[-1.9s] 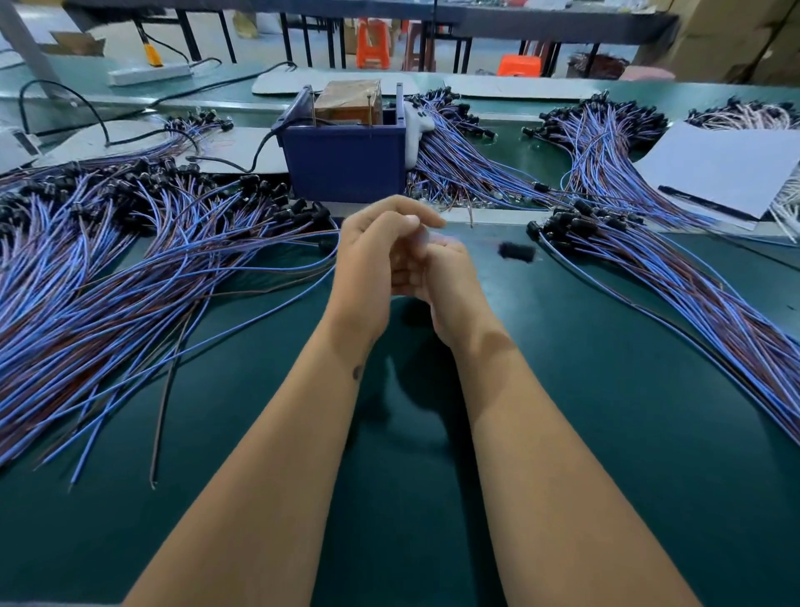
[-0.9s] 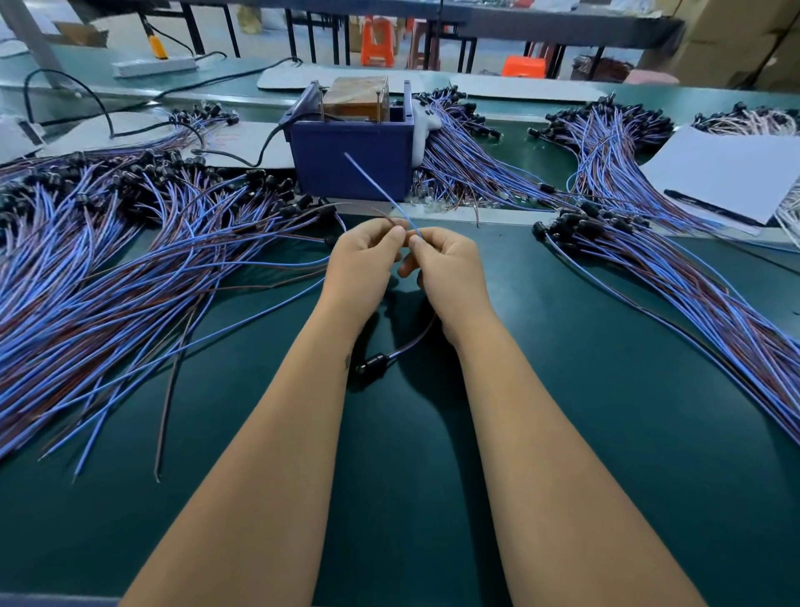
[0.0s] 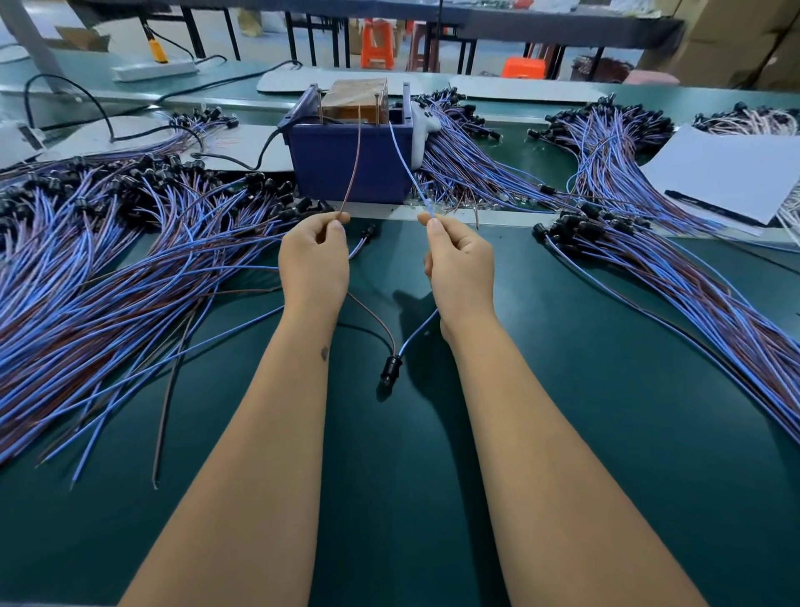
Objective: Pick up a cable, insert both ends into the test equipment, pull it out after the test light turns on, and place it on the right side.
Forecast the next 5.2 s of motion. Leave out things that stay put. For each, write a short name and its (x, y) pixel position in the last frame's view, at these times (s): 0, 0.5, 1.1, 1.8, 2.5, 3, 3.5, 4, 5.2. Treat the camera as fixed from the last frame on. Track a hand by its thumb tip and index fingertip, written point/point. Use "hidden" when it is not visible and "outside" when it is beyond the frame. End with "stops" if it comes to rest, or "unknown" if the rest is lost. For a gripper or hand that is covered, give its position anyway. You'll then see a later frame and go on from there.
blue and brown cable with black bulb socket: (435, 232) (425, 227) (421, 229) (429, 225) (430, 227) (425, 229) (419, 233) (420, 233) (383, 234)
left hand: (327, 222)/(348, 216) (313, 233)/(333, 220) (299, 234)/(318, 220) (298, 235)/(315, 222) (296, 234)/(314, 223) (293, 235)/(312, 221) (292, 238)/(311, 221) (289, 237)/(309, 221) (292, 197)/(312, 210)
right hand: (437, 224)/(416, 215) (426, 223)/(409, 211) (420, 224)/(406, 213) (434, 222)/(414, 211) (435, 223)/(415, 217) (428, 226)/(408, 222) (423, 231)/(402, 232) (425, 230)/(404, 229) (404, 248)/(404, 259)

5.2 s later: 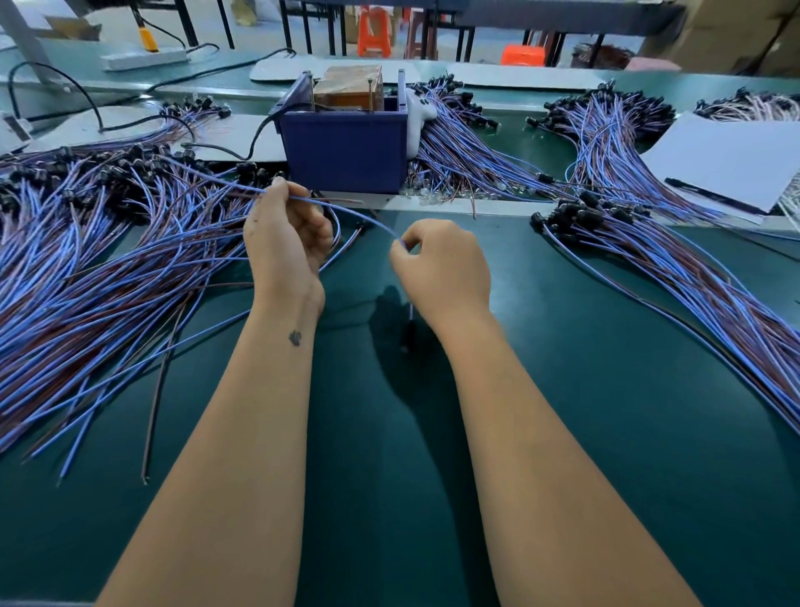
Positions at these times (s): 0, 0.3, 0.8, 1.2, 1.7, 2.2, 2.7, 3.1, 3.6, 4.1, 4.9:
blue and brown cable with black bulb socket: (375, 221) (399, 215) (499, 317) (520, 338) (657, 299) (660, 308) stops
blue and brown cable with black bulb socket: hidden hidden hidden hidden (263, 260) (257, 262) (287, 244) (362, 217) (355, 225) (348, 337) (362, 334)
blue and brown cable with black bulb socket: (231, 320) (231, 320) (231, 320) (231, 320) (231, 320) (255, 296) stops
left hand: (284, 186)/(303, 199) (360, 208)/(376, 224) (405, 311)/(476, 302) (405, 291)/(456, 279) (366, 256)/(373, 230) (356, 259)/(352, 237) (359, 240)/(372, 233) (369, 216)/(370, 200) (290, 206)/(314, 202) (354, 213)/(375, 227) (362, 211)/(389, 220)
right hand: (399, 238)/(400, 249) (472, 194)/(465, 190) (508, 251)/(486, 239) (501, 263)/(513, 263) (534, 250)/(555, 243) (415, 257)/(416, 236) (400, 247)/(401, 221) (429, 222)/(424, 246) (397, 254)/(375, 256) (411, 234)/(368, 261) (393, 236)/(385, 242)

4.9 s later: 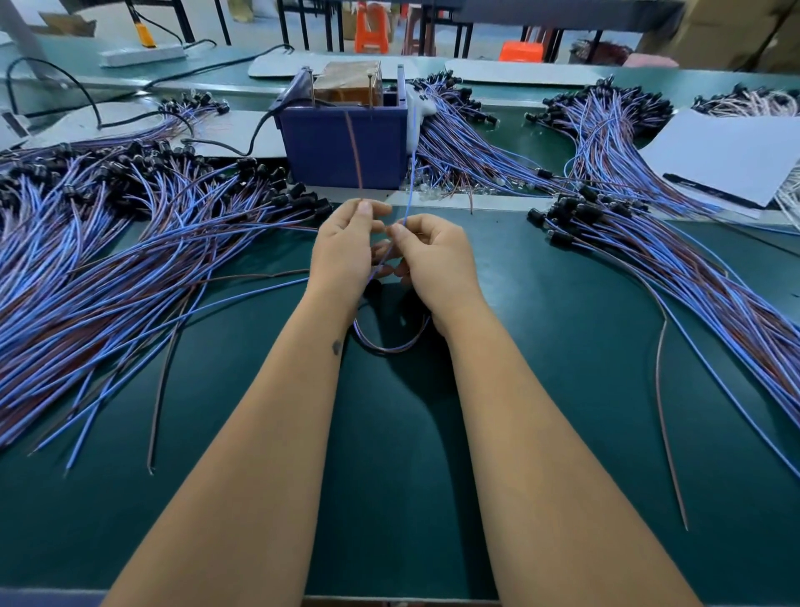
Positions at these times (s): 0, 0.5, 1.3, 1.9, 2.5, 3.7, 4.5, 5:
blue and brown cable with black bulb socket: (362, 328) (352, 300) (347, 281) (349, 279) (348, 278) (349, 276) (356, 310) (349, 295)
left hand: (362, 206)/(389, 214) (326, 225)/(349, 204) (330, 203)/(336, 183) (304, 217)/(317, 194) (295, 220)/(306, 198) (299, 225)/(310, 202) (374, 220)/(394, 221) (332, 194)/(346, 194)
right hand: (393, 230)/(385, 237) (402, 232)/(392, 210) (392, 212)/(389, 183) (396, 217)/(388, 187) (402, 214)/(396, 185) (400, 213)/(393, 184) (385, 218)/(384, 209) (357, 236)/(380, 268)

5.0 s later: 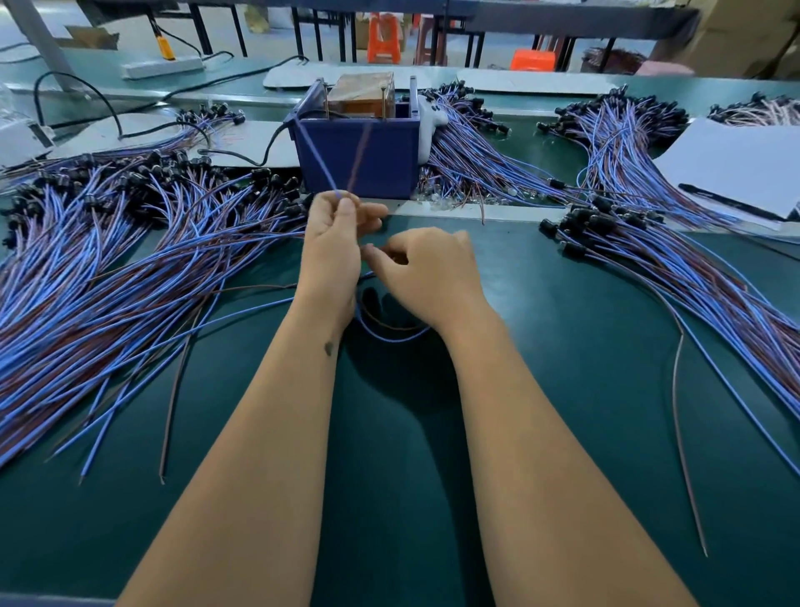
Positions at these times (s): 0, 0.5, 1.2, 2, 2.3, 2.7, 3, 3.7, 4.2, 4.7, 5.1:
blue and brown cable with black bulb socket: (360, 307) (345, 267) (363, 250) (520, 277) (678, 284) (679, 320) (734, 325) (741, 327) hidden hidden hidden
blue and brown cable with black bulb socket: (269, 304) (269, 304) (269, 304) (269, 304) (269, 304) (269, 304) (269, 304) (297, 302) (398, 231) (407, 252) (386, 246)
left hand: (344, 206)/(358, 206) (305, 190)/(315, 189) (311, 194)/(321, 192) (421, 287)/(462, 264) (422, 273)/(459, 261) (416, 270)/(452, 261) (408, 262)/(440, 253) (368, 257)/(386, 243) (366, 222)/(382, 222) (402, 236)/(417, 220) (381, 238)/(406, 231)
right hand: (368, 247)/(391, 279) (343, 279)/(346, 283) (369, 260)/(360, 256) (505, 216)/(506, 208) (670, 262)/(661, 253) (588, 262)/(591, 267) (649, 258)/(644, 271) (396, 266)/(393, 257) (427, 254)/(426, 254) (419, 227)/(406, 241) (444, 240)/(429, 228)

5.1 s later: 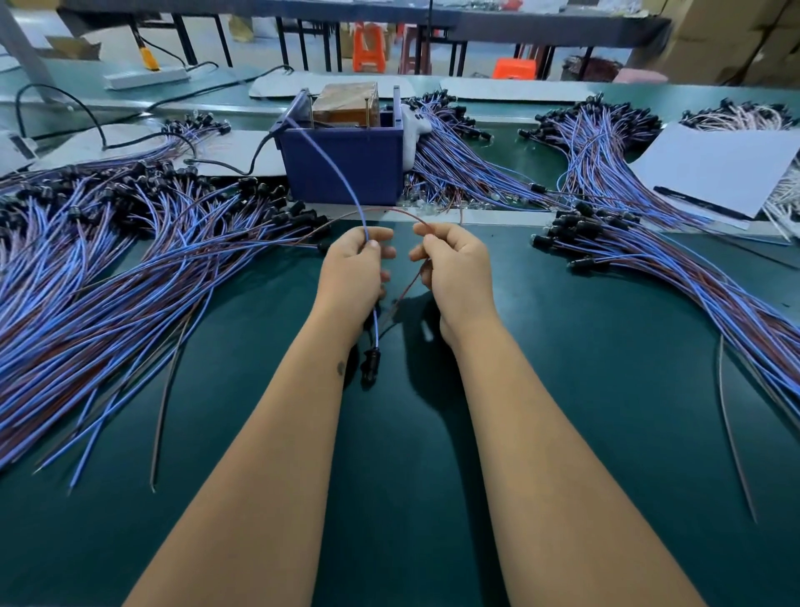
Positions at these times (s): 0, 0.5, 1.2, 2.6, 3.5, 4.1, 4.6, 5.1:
blue and brown cable with black bulb socket: (369, 250) (340, 242) (356, 242) (305, 247) (288, 247) (284, 247) (338, 243) (369, 258)
left hand: (368, 243)/(392, 236) (334, 242)/(356, 229) (350, 243)/(376, 240) (308, 254)/(310, 255) unknown
right hand: (429, 244)/(414, 232) (447, 229)/(431, 222) (426, 235)/(413, 227) (419, 238)/(404, 229) (415, 238)/(402, 230) (414, 237)/(398, 228) (413, 233)/(399, 225) (371, 254)/(377, 257)

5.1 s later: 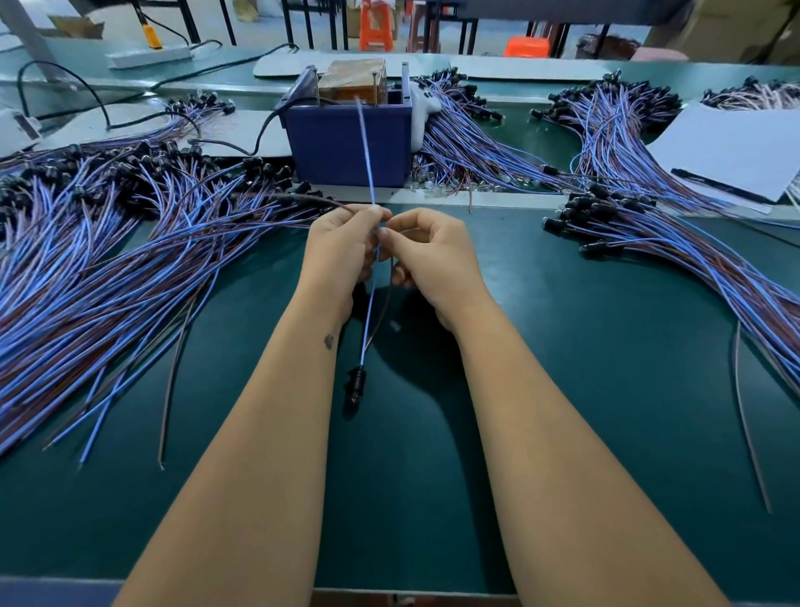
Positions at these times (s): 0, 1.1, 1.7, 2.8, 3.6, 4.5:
blue and brown cable with black bulb socket: (378, 238) (428, 238) (563, 293) (693, 287) stops
blue and brown cable with black bulb socket: hidden hidden hidden hidden (233, 247) (443, 222)
left hand: (375, 214)/(388, 219) (415, 252)/(428, 239) (424, 274)/(463, 263) (321, 248)/(287, 205) (326, 212)/(324, 194) (428, 251)/(445, 306)
right hand: (379, 235)/(386, 239) (448, 219)/(448, 212) (552, 225)/(550, 209) (380, 247)/(367, 247) (360, 251)/(350, 262) (438, 206)/(425, 203)

